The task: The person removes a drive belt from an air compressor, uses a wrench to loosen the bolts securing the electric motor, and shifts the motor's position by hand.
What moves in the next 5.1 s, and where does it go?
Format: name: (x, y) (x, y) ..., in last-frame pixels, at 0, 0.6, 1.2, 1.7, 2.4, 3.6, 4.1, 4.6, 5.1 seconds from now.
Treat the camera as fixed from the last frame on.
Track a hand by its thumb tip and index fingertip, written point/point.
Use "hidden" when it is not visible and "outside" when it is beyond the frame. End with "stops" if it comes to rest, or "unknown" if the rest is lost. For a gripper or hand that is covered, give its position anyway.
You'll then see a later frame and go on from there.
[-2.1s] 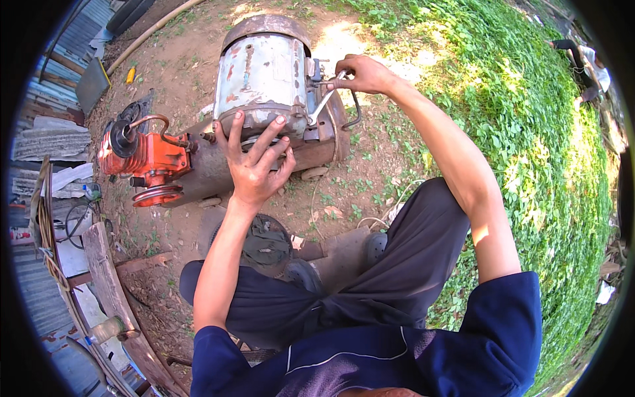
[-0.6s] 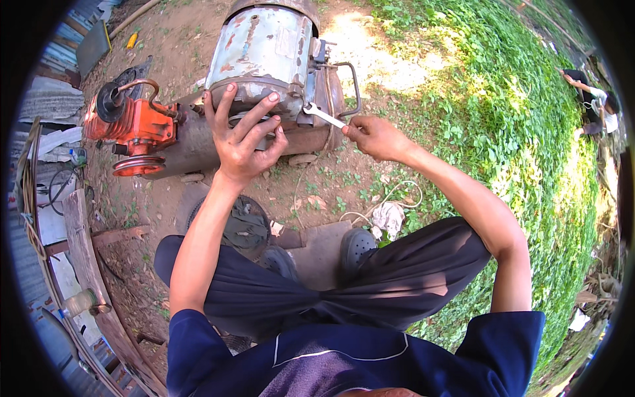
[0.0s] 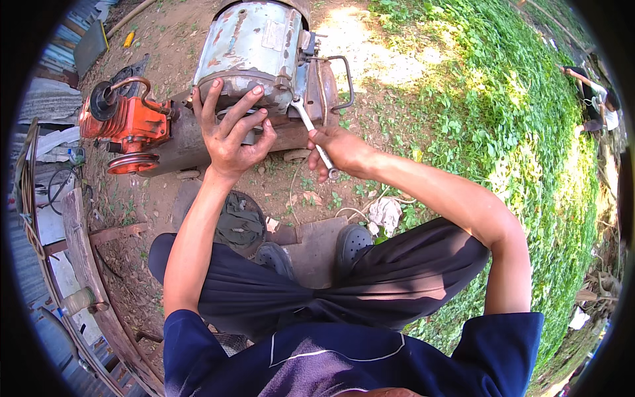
silver combination wrench: (314, 136) (320, 100) (346, 173) (362, 170) (337, 167) (240, 218) (213, 198) (129, 223) (105, 240)
black toothed drive belt: (236, 193) (236, 193) (236, 193) (236, 193) (236, 193) (192, 218) (156, 153) (139, 137) (151, 137)
left hand: (262, 119)/(261, 117) (265, 121)/(265, 118) (267, 119)/(266, 117) (266, 118)/(263, 117) (137, 128)/(149, 129) (186, 245)/(187, 253) (134, 209)/(142, 196) (116, 190)/(126, 181) (124, 167)/(124, 166)
right hand: (310, 132)/(311, 148) (333, 107)/(358, 107) (373, 75)/(380, 82) (362, 166)/(362, 158) (343, 171)/(344, 162) (245, 218)/(243, 207) (290, 145)/(287, 131) (257, 118)/(249, 93) (237, 112)/(225, 97)

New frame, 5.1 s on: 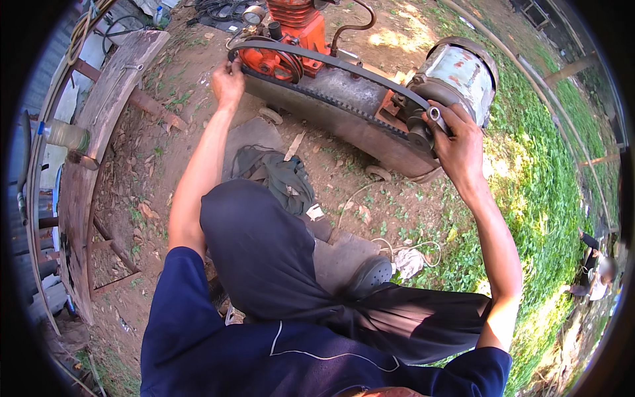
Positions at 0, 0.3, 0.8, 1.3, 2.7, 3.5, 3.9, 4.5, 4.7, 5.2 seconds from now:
silver combination wrench: (438, 119) (423, 104) (384, 77) (301, 40) (336, 65) (348, 24) (538, 113) (523, 129) (524, 128) (522, 123)
black toothed drive belt: (332, 62) (333, 50) (317, 53) (304, 70) (313, 58) (336, 78) (370, 52) stops
rusty gray electric motor: (455, 81) (455, 81) (455, 81) (455, 81) (455, 81) (455, 81) (455, 81) (442, 86) (445, 89) (438, 88)
left hand: (239, 58)/(234, 58) (240, 57)/(236, 58) (237, 60)/(241, 63) (246, 68)/(247, 63) (246, 33)/(254, 41) (228, 58)/(245, 54) (282, 8)/(279, 6) (452, 49)/(440, 67) (459, 54)/(442, 72) (444, 55)/(429, 72)
right hand: (432, 121)/(432, 103) (432, 118)/(431, 99) (401, 94)/(401, 78) (290, 49)/(267, 41) (358, 79)/(328, 59) (369, 43)/(362, 35) (501, 102)/(495, 113) (485, 102)/(475, 108) (484, 101)/(472, 108) (481, 95)/(467, 107)

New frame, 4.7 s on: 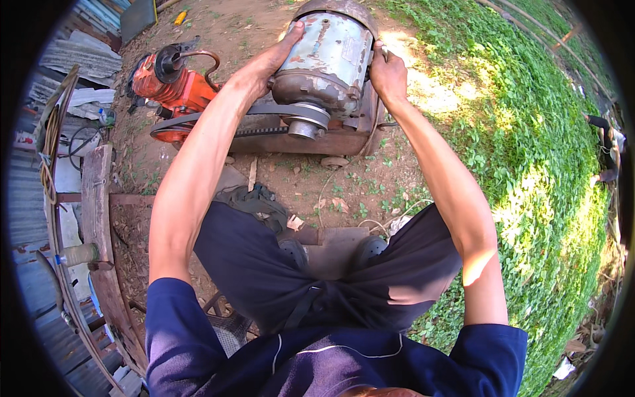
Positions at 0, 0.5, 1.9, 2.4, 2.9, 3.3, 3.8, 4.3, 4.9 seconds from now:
silver combination wrench: (384, 54) (379, 52) (442, 119) (608, 154) hidden hidden hidden outside outside
left hand: (303, 23)/(314, 46) (293, 35)/(302, 54) (276, 81)/(271, 88) (534, 87)/(502, 113) (409, 141)/(403, 163) (430, 152)/(426, 173) (421, 83)/(429, 97) outside/(407, 8) (375, 29)/(384, 45)
right hand: (376, 42)/(375, 55) (369, 39)/(368, 58) (434, 98)/(422, 123) (603, 115)/(579, 137) unknown

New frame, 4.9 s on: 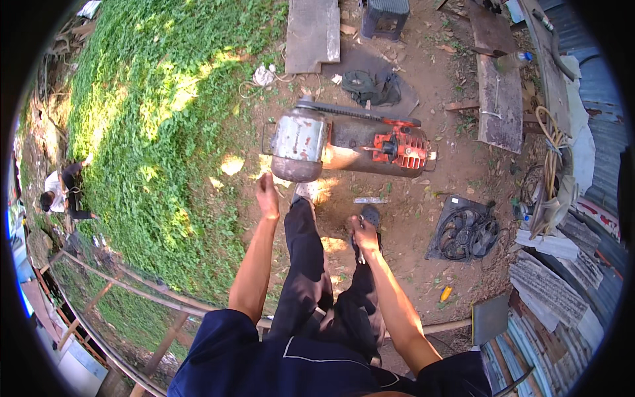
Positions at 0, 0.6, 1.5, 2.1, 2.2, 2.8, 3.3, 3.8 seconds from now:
silver combination wrench: (361, 236) (324, 188) (337, 176) (338, 171) (338, 169) (331, 163) (345, 149) (345, 147)
left hand: (269, 174)/(267, 173) (249, 162)/(261, 145) (251, 159)/(260, 143) (249, 151)/(264, 139) (249, 149)/(264, 137) (252, 152)/(261, 144) (218, 154)/(223, 142) (226, 161)/(231, 148)
right hand: (353, 217)/(350, 221) (309, 188)/(307, 172) (308, 182)/(320, 149) (314, 182)/(325, 146) (314, 183)/(322, 145) (315, 184)/(321, 140) (333, 148)/(329, 130) (335, 144)/(332, 134)

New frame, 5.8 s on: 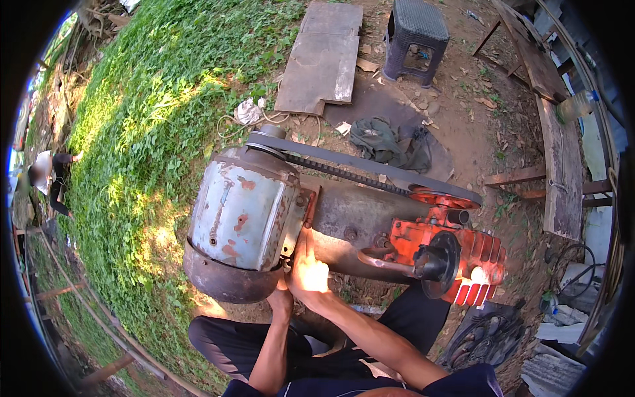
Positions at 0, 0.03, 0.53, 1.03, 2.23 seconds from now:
silver combination wrench: hidden hidden (330, 277) (330, 265) (248, 299)
left hand: (280, 266)/(283, 264) (280, 266)/(282, 265) (282, 259)/(278, 248) (231, 242)/(234, 236) (250, 229)/(242, 223)
right hand: (285, 267)/(308, 229) (284, 267)/(308, 229) (285, 252)/(310, 220) (305, 250)/(313, 235) (226, 279)/(250, 240)

